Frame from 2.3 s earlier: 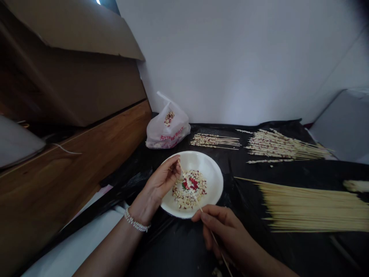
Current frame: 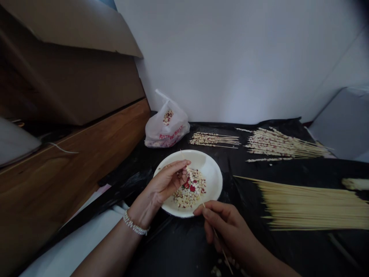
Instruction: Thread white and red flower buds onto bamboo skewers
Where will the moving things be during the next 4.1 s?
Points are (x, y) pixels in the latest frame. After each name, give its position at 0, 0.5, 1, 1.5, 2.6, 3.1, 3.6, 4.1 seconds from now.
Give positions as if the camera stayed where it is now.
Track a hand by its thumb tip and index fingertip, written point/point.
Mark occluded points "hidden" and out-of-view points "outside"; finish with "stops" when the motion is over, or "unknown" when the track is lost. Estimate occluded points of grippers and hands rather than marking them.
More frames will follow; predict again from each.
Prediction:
left hand: (188, 164)/(189, 162) (184, 160)/(187, 162) (178, 170)/(179, 157) (175, 161)/(179, 156) (175, 158)/(176, 154) stops
right hand: (198, 206)/(192, 216) (200, 204)/(195, 214) (198, 208)/(193, 217) (195, 210)/(190, 221) (195, 211)/(190, 222) stops

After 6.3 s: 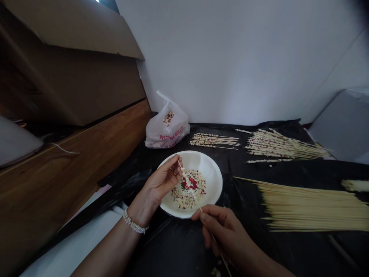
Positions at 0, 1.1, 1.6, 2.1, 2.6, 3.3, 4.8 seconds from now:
bamboo skewer with flower buds: (201, 209) (202, 207) (204, 206) (207, 203) (206, 203) (204, 206) (199, 211)
left hand: (177, 158)/(178, 157) (185, 162)/(187, 161) (177, 158)/(181, 157) (196, 187)/(193, 186) (199, 207)/(195, 207) (176, 161)/(178, 160) (179, 161)/(178, 154)
right hand: (196, 213)/(191, 222) (196, 210)/(191, 220) (198, 207)/(193, 218) (201, 202)/(198, 213) (202, 201)/(198, 212) (199, 206)/(193, 216) (195, 215)/(190, 226)

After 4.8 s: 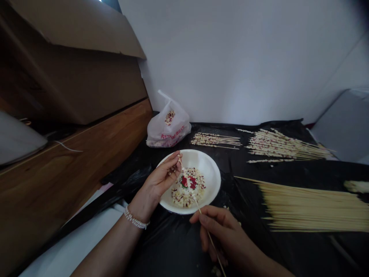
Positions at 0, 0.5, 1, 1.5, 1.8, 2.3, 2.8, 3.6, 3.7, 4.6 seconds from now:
right hand: (196, 213)/(191, 224) (196, 213)/(191, 224) (195, 213)/(191, 224) (196, 212)/(191, 223) (196, 213)/(191, 223) (196, 211)/(191, 221) (196, 211)/(191, 222) (197, 211)/(192, 220) (197, 210)/(192, 220) (199, 206)/(194, 217)

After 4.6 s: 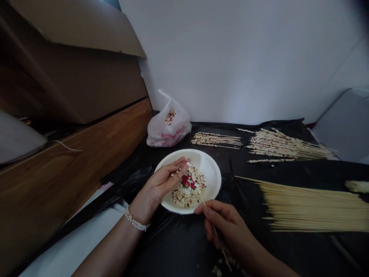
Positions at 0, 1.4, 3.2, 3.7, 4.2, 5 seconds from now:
right hand: (200, 206)/(194, 217) (196, 211)/(191, 220) (196, 212)/(191, 223) (196, 211)/(192, 222) (195, 212)/(191, 221) (200, 205)/(195, 214)

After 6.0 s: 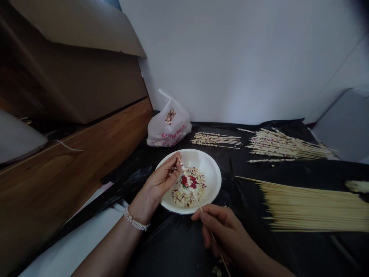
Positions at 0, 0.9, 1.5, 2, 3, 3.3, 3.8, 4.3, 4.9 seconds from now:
left hand: (180, 161)/(178, 150) (181, 161)/(177, 149) (180, 159)/(178, 150) (179, 161)/(177, 150) (181, 162)/(180, 154) (182, 171)/(183, 156) (183, 167)/(181, 156) (184, 161)/(183, 158) (179, 163)/(179, 154)

